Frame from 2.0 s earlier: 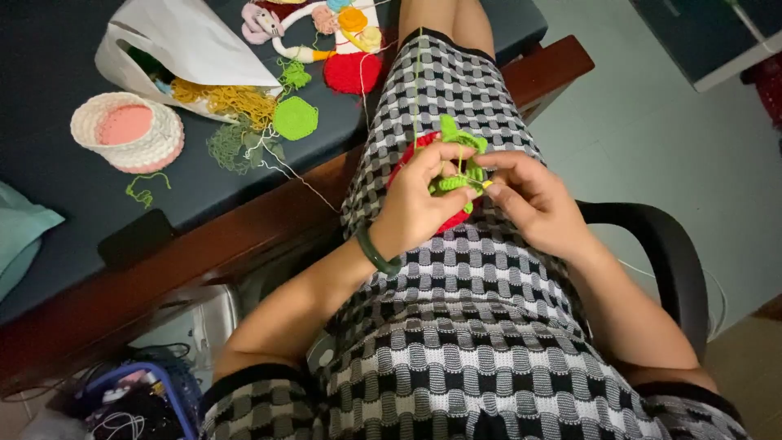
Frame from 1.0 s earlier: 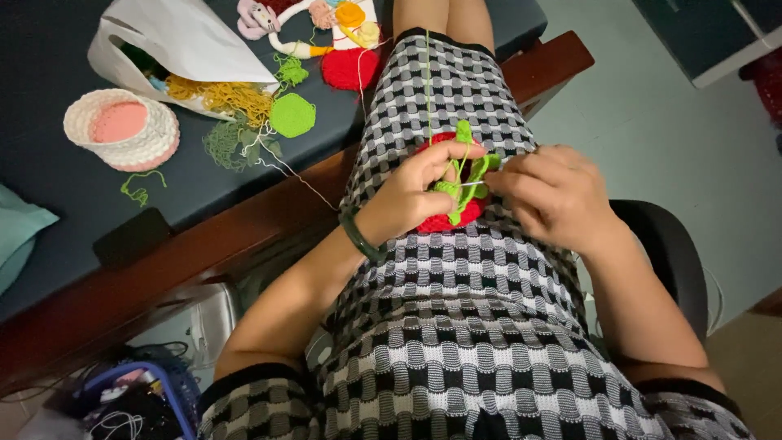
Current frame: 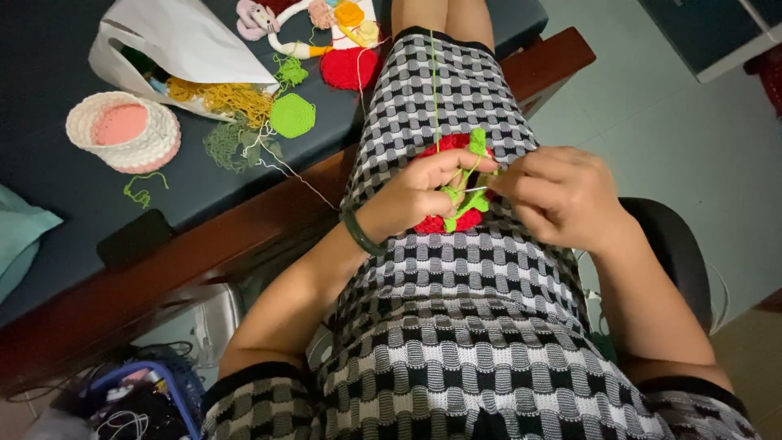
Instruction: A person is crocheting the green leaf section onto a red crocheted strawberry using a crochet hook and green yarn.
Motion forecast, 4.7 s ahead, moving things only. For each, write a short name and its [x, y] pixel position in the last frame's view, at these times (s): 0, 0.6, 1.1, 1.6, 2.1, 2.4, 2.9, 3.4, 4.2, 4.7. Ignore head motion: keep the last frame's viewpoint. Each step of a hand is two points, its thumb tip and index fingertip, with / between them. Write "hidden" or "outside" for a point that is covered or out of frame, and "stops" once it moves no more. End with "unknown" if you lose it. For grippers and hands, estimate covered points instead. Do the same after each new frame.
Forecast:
yellow-handled crochet hook: [494, 186] [498, 193] [496, 186] [494, 190] [496, 194] [498, 197] [497, 192] [492, 188] [496, 194] [500, 201]
left hand: [444, 209]/[491, 169] [449, 214]/[495, 182] [457, 206]/[488, 166] [454, 212]/[493, 176] [447, 213]/[494, 184] [445, 215]/[493, 186] [451, 210]/[493, 177] [444, 208]/[493, 174] [446, 213]/[495, 183] [450, 216]/[498, 184]
right hand: [510, 189]/[505, 196] [518, 194]/[512, 203] [508, 189]/[501, 191] [507, 189]/[499, 196] [510, 194]/[500, 198] [510, 195]/[495, 198] [500, 192]/[487, 190] [506, 190]/[492, 188] [508, 195]/[497, 195] [508, 198]/[494, 201]

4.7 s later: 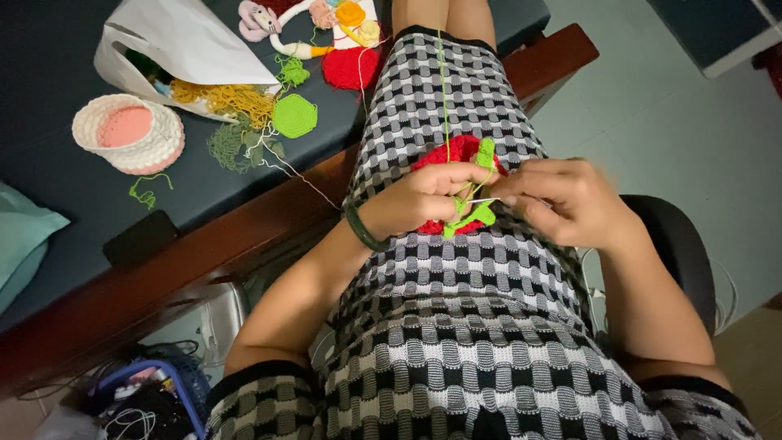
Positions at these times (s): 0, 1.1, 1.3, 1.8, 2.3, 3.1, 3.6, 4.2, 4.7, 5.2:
red crocheted strawberry with green leaves: [458, 187] [429, 180] [434, 180] [434, 180] [426, 185] [436, 180] [436, 180] [437, 179] [432, 169] [439, 171]
yellow-handled crochet hook: [500, 199] [479, 173] [480, 172] [480, 176] [473, 203] [485, 138] [481, 135] [483, 133] [469, 120] [497, 151]
left hand: [450, 215]/[497, 182] [451, 173]/[457, 122] [453, 171]/[456, 125] [460, 175]/[460, 153] [425, 176]/[425, 183] [424, 142]/[425, 157] [422, 140]/[423, 155] [422, 141]/[425, 155] [406, 131]/[412, 141] [450, 149]/[447, 156]
right hand: [508, 197]/[493, 200] [478, 177]/[457, 161] [484, 177]/[459, 162] [477, 179]/[459, 159] [493, 146]/[452, 144] [454, 145]/[450, 143] [466, 137]/[455, 151] [462, 143]/[457, 139] [469, 151]/[457, 106] [533, 138]/[491, 138]

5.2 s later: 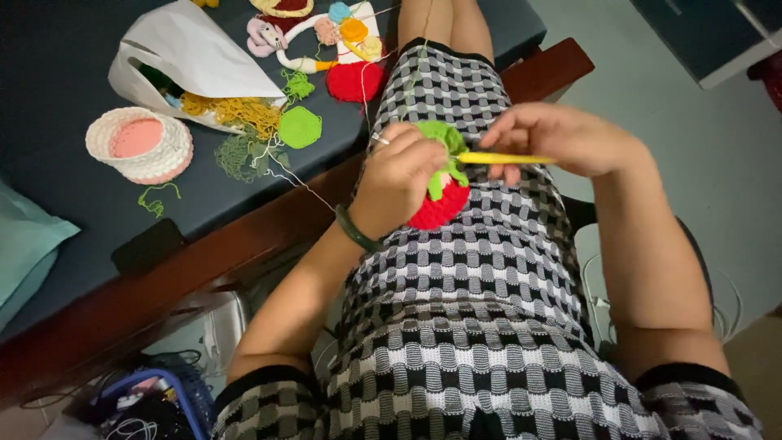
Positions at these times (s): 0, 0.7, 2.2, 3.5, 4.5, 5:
yellow-handled crochet hook: [495, 159] [476, 172] [484, 186] [473, 189] [482, 196] [481, 184]
left hand: [449, 157]/[447, 164] [453, 175]/[460, 137] [445, 187]/[443, 125] [458, 190]/[454, 141] [456, 198]/[465, 151] [451, 187]/[455, 154]
right hand: [529, 146]/[489, 147] [473, 182]/[453, 162] [482, 189]/[477, 180] [477, 192]/[468, 170] [485, 197]/[463, 178] [478, 192]/[482, 164]

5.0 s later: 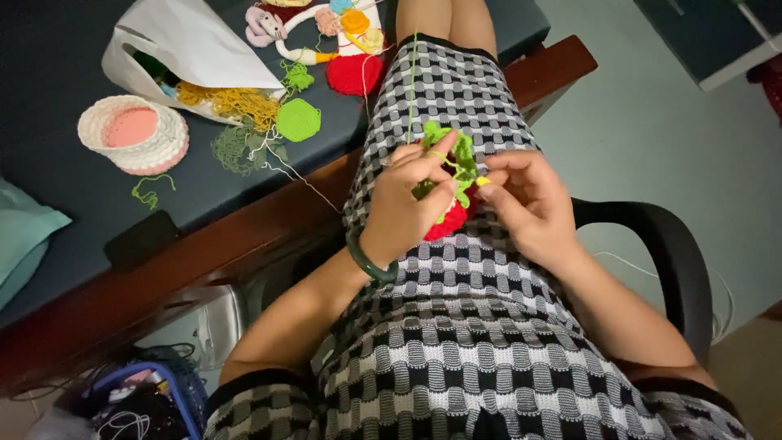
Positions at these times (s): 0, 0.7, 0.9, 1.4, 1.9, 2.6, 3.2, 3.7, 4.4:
left hand: [454, 183]/[459, 150] [447, 188]/[468, 152] [429, 165]/[441, 129] [454, 162]/[461, 143] [447, 178]/[449, 140] [445, 166]/[457, 126] [449, 176]/[456, 143] [443, 182]/[449, 181] [445, 171]/[461, 123]
right hand: [481, 189]/[485, 161] [490, 194]/[462, 174] [489, 174]/[458, 151] [478, 168]/[463, 150] [485, 175]/[484, 148] [485, 179]/[461, 160] [476, 179]/[474, 153] [486, 179]/[489, 155] [483, 183]/[463, 163]

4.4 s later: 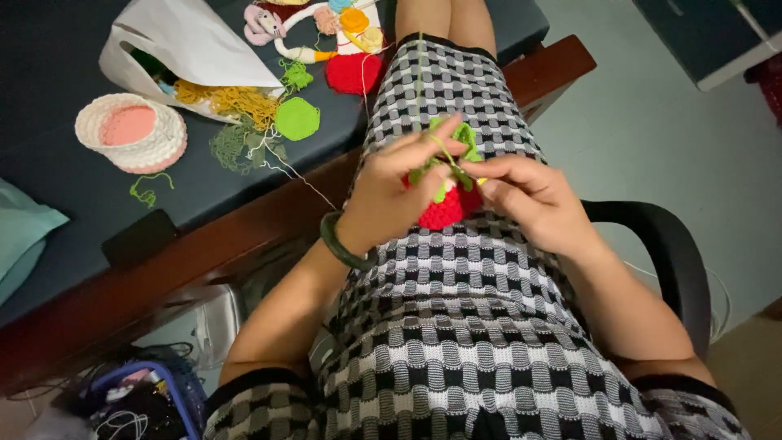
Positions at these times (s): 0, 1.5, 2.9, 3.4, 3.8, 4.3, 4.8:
red crocheted strawberry with green leaves: [446, 180] [438, 179] [427, 165] [428, 173] [433, 175] [436, 180] [437, 180]
yellow-handled crochet hook: [481, 181] [470, 157] [490, 121] [494, 120] [500, 134] [480, 167] [494, 179]
left hand: [446, 170]/[462, 122] [418, 151]/[445, 132] [422, 143]/[449, 86] [434, 146]/[452, 89] [430, 152]/[455, 103] [445, 168]/[460, 119] [448, 173]/[464, 132]
right hand: [484, 182]/[464, 162] [477, 162]/[452, 144] [494, 126]/[470, 103] [498, 123]/[475, 99] [513, 138]/[485, 118] [508, 172]/[465, 156] [507, 193]/[474, 176]

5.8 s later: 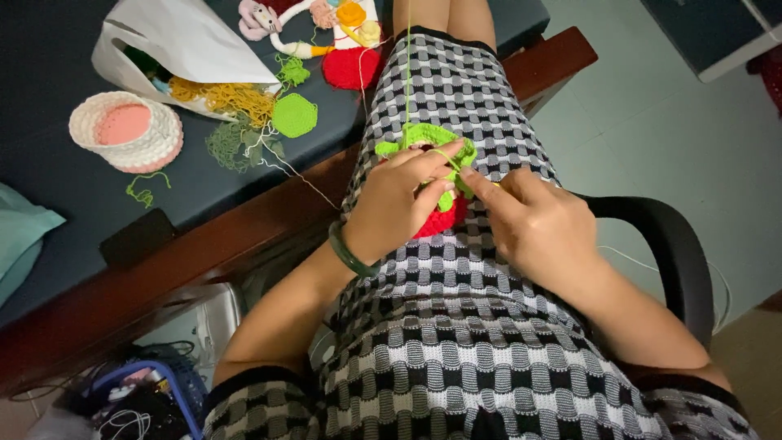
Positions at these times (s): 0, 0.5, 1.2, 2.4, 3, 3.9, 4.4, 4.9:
red crocheted strawberry with green leaves: [434, 181] [432, 181] [440, 184] [444, 188] [440, 197] [441, 202] [445, 190] [427, 152]
yellow-handled crochet hook: [489, 183] [471, 186] [472, 185] [497, 162] [499, 171] [505, 190] [479, 169] [445, 178]
left hand: [454, 180]/[468, 136] [450, 189]/[457, 148] [456, 190]/[437, 127] [463, 175]/[454, 90] [456, 188]/[470, 107] [461, 198]/[504, 146] [461, 184]/[465, 114] [428, 158]/[441, 136]
right hand: [500, 202]/[472, 176] [493, 211]/[470, 188] [473, 189]/[464, 171] [501, 169]/[500, 153] [517, 176]/[506, 174] [526, 187]/[509, 195] [500, 178]/[467, 161] [462, 199]/[433, 164]

